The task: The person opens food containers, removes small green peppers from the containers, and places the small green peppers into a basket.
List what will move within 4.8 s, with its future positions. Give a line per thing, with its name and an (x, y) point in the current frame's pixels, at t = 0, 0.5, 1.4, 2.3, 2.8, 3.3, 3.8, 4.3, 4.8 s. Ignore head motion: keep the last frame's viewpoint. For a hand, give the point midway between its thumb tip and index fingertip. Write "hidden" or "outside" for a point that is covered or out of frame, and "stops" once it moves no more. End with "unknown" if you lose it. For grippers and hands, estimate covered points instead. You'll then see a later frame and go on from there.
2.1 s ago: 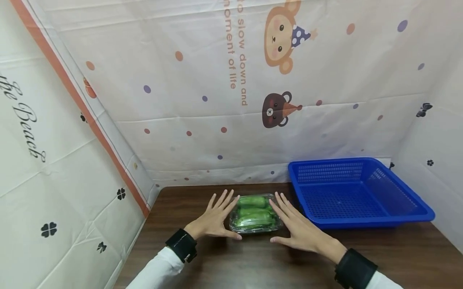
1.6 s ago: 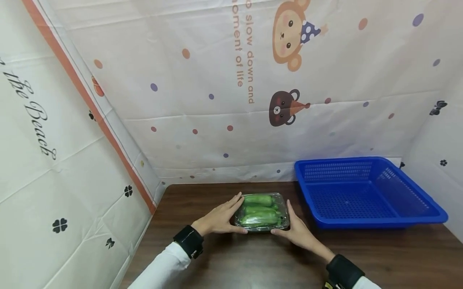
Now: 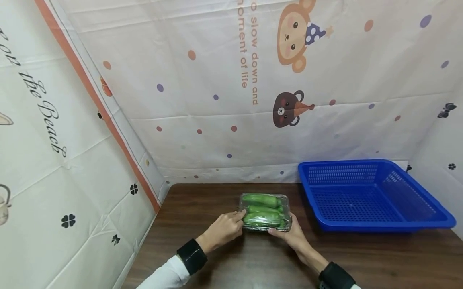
left hand: (240, 230) (243, 230) (243, 227) (236, 212) (242, 215) stops
right hand: (280, 222) (280, 223) (279, 222) (280, 221) (283, 218) (286, 227) (286, 225) (286, 221) (284, 197)

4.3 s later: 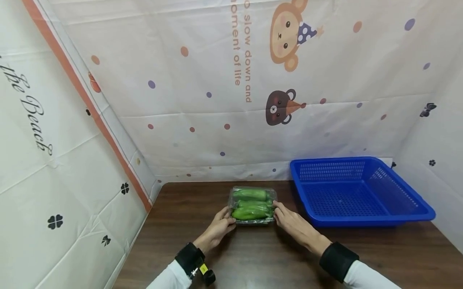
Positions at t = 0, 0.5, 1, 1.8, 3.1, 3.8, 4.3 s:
right hand: (278, 218) (276, 194) (276, 176) (278, 172) (275, 181) (253, 198) (251, 203)

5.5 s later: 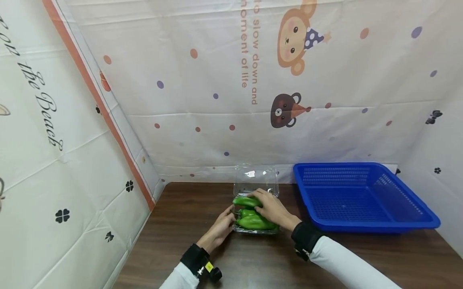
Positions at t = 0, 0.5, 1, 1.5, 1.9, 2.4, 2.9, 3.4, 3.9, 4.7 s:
small green pepper: (248, 201) (251, 193) (254, 186) (263, 175) (270, 164) (281, 149) (307, 139) (322, 147) (327, 156) (322, 180)
right hand: (253, 203) (256, 196) (259, 188) (269, 177) (272, 166) (286, 152) (311, 140) (325, 148) (331, 156) (325, 179)

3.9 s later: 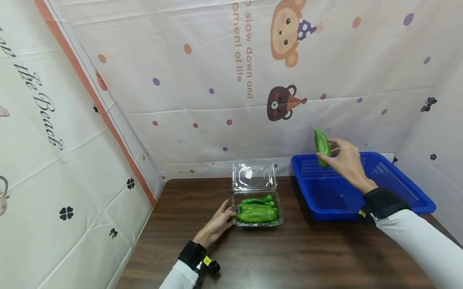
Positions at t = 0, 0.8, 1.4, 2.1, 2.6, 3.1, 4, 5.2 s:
small green pepper: (323, 148) (320, 171) (313, 188) (314, 196) stops
right hand: (327, 147) (323, 171) (316, 189) (316, 194) (320, 189) (317, 165) (252, 162) (250, 215)

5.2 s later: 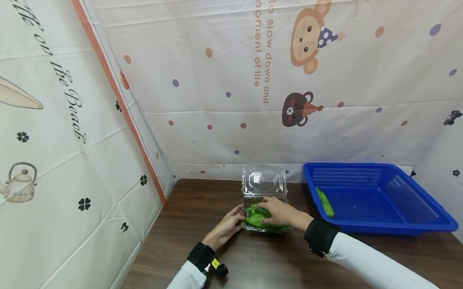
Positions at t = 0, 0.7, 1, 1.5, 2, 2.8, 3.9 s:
small green pepper: (263, 221) (263, 221) (263, 220) (263, 210) (266, 185) (295, 157) (342, 155)
right hand: (260, 219) (263, 222) (262, 221) (263, 211) (266, 186) (297, 157) (346, 154)

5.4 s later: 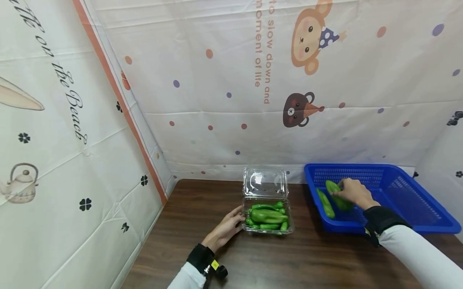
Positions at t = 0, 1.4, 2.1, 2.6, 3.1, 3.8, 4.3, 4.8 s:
small green pepper: (338, 195) (341, 206) stops
right hand: (341, 193) (340, 200) (352, 170) (334, 152) (300, 159) (274, 204) (267, 216) (266, 215)

